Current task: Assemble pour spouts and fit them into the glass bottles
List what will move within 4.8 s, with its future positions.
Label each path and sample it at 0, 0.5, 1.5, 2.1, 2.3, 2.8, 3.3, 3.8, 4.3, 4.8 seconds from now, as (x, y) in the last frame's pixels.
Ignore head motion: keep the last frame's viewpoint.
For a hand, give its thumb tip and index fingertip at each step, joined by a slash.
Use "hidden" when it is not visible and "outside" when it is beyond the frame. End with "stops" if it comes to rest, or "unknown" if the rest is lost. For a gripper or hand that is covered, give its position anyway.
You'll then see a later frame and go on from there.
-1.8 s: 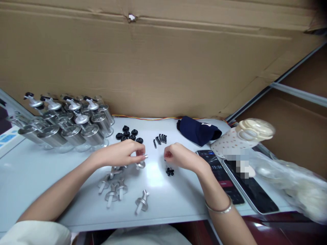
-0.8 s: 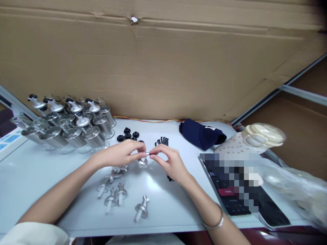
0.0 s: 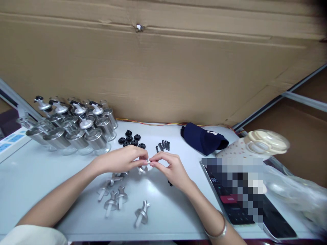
silver pour spout: (143, 168) (144, 168) (150, 172) (149, 171) (149, 167) (165, 153) (160, 149) (158, 152) (157, 156) (156, 151)
small black spout tip cap: (150, 163) (152, 163) (158, 162) (156, 162) (155, 160) (160, 144) hidden hidden hidden hidden
round black stopper: (142, 146) (142, 146) (142, 146) (142, 146) (142, 146) (143, 146) (149, 148) (152, 151) (152, 155) (152, 152)
left hand: (149, 162)/(145, 166) (149, 163)/(147, 167) (153, 164)/(152, 168) (153, 164)/(151, 168) (152, 161)/(150, 164) (144, 147)/(144, 146) (148, 151)/(146, 145) (150, 154)/(150, 148) (151, 157)/(151, 152) (153, 156)/(148, 153)
right hand: (150, 162)/(149, 164) (152, 163)/(150, 162) (159, 162)/(154, 162) (158, 162)/(154, 161) (153, 162)/(154, 160) (165, 145)/(163, 145) (161, 150)/(163, 148) (158, 156)/(160, 156) (156, 158)/(160, 159) (157, 154)/(155, 151)

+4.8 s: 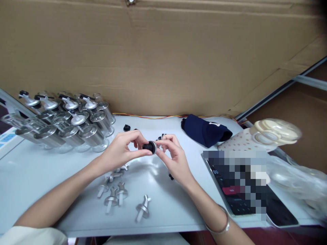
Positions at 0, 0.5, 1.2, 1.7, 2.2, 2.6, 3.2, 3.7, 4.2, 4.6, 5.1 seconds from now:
silver pour spout: (155, 147) (156, 147) (154, 150) (152, 152) (152, 151) (151, 154) (149, 155) (149, 158) (151, 150) (144, 149) (145, 149)
round black stopper: (150, 148) (153, 149) (152, 154) (150, 157) (152, 156) (151, 159) (149, 160) (150, 164) (146, 158) (144, 154) (144, 154)
black spout lever: (156, 143) (156, 143) (156, 143) (156, 143) (156, 143) (156, 143) (156, 143) (156, 143) (156, 143) (156, 143) (160, 152)
left hand: (152, 152)/(146, 149) (150, 147)/(153, 143) (151, 157)/(155, 148) (149, 160)/(158, 152) (149, 162)/(159, 152) (149, 164)/(156, 161) (145, 168)/(148, 154) (138, 152)/(141, 148) (148, 145)/(148, 146) (145, 143)/(144, 145) (147, 142)/(144, 144)
right hand: (156, 150)/(154, 147) (155, 152)/(153, 145) (155, 159)/(152, 151) (154, 160)/(151, 153) (154, 159)/(153, 154) (149, 165)/(154, 159) (147, 166)/(151, 159) (149, 162)/(153, 156) (151, 157)/(152, 150) (168, 146)/(162, 144) (163, 155)/(161, 157)

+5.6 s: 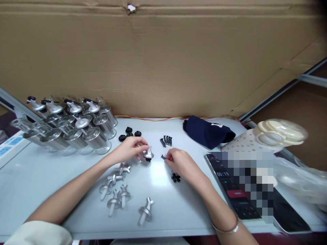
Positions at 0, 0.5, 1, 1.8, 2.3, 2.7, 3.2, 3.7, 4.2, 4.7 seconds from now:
silver pour spout: (149, 154) (152, 155) (154, 163) (153, 160) (154, 157) (154, 158) (155, 152) (156, 155) (157, 156) (159, 156)
round black stopper: (148, 159) (151, 164) (154, 169) (153, 166) (154, 164) (154, 164) (155, 163) (156, 162) (159, 163) (164, 161)
black spout lever: (163, 157) (163, 154) (156, 153) (156, 149) (154, 147) (154, 147) (155, 142) (152, 145) (154, 146) (152, 149)
left hand: (150, 148)/(148, 150) (151, 152)/(151, 152) (157, 158)/(153, 160) (157, 151)/(151, 154) (157, 148)/(152, 152) (157, 148)/(151, 153) (153, 149)/(156, 135) (152, 151)/(157, 143) (151, 153)/(155, 144) (151, 158)/(151, 148)
right hand: (171, 160)/(167, 162) (168, 155)/(164, 156) (159, 153)/(155, 154) (157, 159)/(153, 150) (154, 163)/(154, 148) (152, 166)/(156, 153) (156, 159)/(159, 156) (156, 163)/(156, 147) (159, 163)/(157, 145) (166, 158)/(158, 145)

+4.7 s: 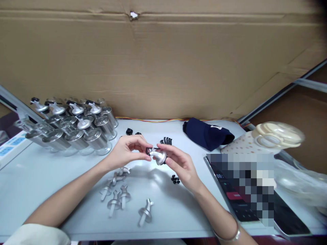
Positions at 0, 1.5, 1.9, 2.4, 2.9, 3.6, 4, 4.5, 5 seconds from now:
silver pour spout: (159, 157) (163, 154) (162, 155) (164, 159) (167, 161) (168, 161) (168, 162) (167, 164) (169, 166)
small black spout tip cap: (148, 152) (152, 149) (151, 149) (155, 153) (154, 155) (157, 158) (157, 158) (157, 161) (159, 165)
round black stopper: (164, 162) (166, 159) (166, 161) (168, 166) (174, 166) (175, 166) (176, 167) (175, 170) hidden
black spout lever: (153, 150) (156, 144) (157, 144) (160, 150) (161, 150) (162, 154) (162, 153) (160, 158) (162, 163)
left hand: (151, 159)/(151, 149) (155, 154)/(156, 146) (154, 153)/(157, 145) (158, 158)/(160, 152) (159, 161)/(159, 151) (161, 163)/(160, 154) (160, 163)/(161, 154) (159, 165)/(162, 159) (161, 171)/(162, 166)
right hand: (166, 159)/(158, 147) (169, 156)/(161, 141) (168, 156)/(163, 135) (167, 158)/(161, 141) (162, 164)/(162, 145) (165, 163)/(164, 153) (163, 164)/(163, 150) (163, 167)/(163, 157) (164, 165)/(165, 163)

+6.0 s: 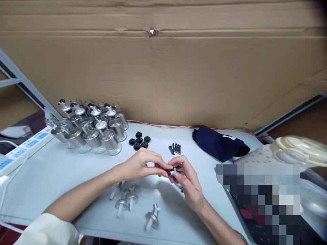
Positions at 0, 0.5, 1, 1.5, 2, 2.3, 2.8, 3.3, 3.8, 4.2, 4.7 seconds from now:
silver pour spout: (177, 174) (178, 171) (190, 171) (190, 173) (190, 154) (188, 154) (167, 166) (168, 169) (166, 170) (166, 170) (164, 170)
small black spout tip cap: (169, 174) (170, 168) (178, 167) (178, 169) (175, 159) (172, 151) hidden hidden hidden hidden hidden
round black stopper: hidden hidden hidden hidden (188, 160) (184, 159) (165, 175) hidden hidden hidden hidden
black spout lever: (174, 169) (171, 165) (180, 164) (180, 166) (178, 155) (176, 147) (175, 156) (173, 158) (174, 161) (170, 166) (167, 166)
glass bottle with steel sleeve: (93, 140) (93, 140) (104, 147) (123, 160) (158, 177) (158, 182) (161, 181) (158, 184) stops
left hand: (167, 174)/(174, 172) (90, 130)/(85, 113) unknown
right hand: (177, 171)/(170, 168) (177, 168)/(172, 173) (191, 158)/(182, 170) (193, 156)/(179, 172) (192, 158)/(191, 148) (179, 181)/(191, 147) (162, 179)/(161, 158) (162, 182)/(159, 165) (162, 183)/(161, 168) (159, 183)/(156, 174) (162, 180)/(155, 175)

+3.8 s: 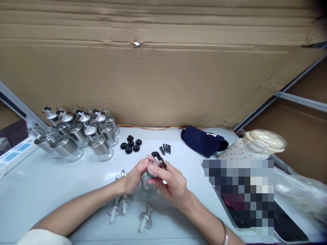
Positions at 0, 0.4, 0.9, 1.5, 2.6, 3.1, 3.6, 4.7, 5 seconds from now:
silver pour spout: (154, 168) (154, 168) (152, 168) (159, 165) hidden (68, 127) (72, 129) stops
black spout lever: (159, 159) (157, 164) (154, 164) (161, 158) hidden (63, 121) (67, 122) stops
glass bottle with steel sleeve: (149, 184) (149, 185) (148, 184) (156, 179) hidden (80, 144) (82, 145) stops
silver pour spout: (146, 218) (146, 218) (146, 218) (146, 218) (146, 218) (146, 218) (146, 218) (144, 185) (147, 182)
left hand: (149, 157)/(156, 171) (151, 159)/(154, 175) (151, 159)/(151, 174) (158, 162)/(164, 164) unknown
right hand: (151, 180)/(148, 166) (148, 182)/(144, 172) (151, 178)/(144, 173) (159, 175)/(155, 172) (169, 170)/(175, 158) (171, 167)/(176, 156) (168, 161)/(167, 156) (151, 186)/(151, 188) (153, 180)/(152, 183)

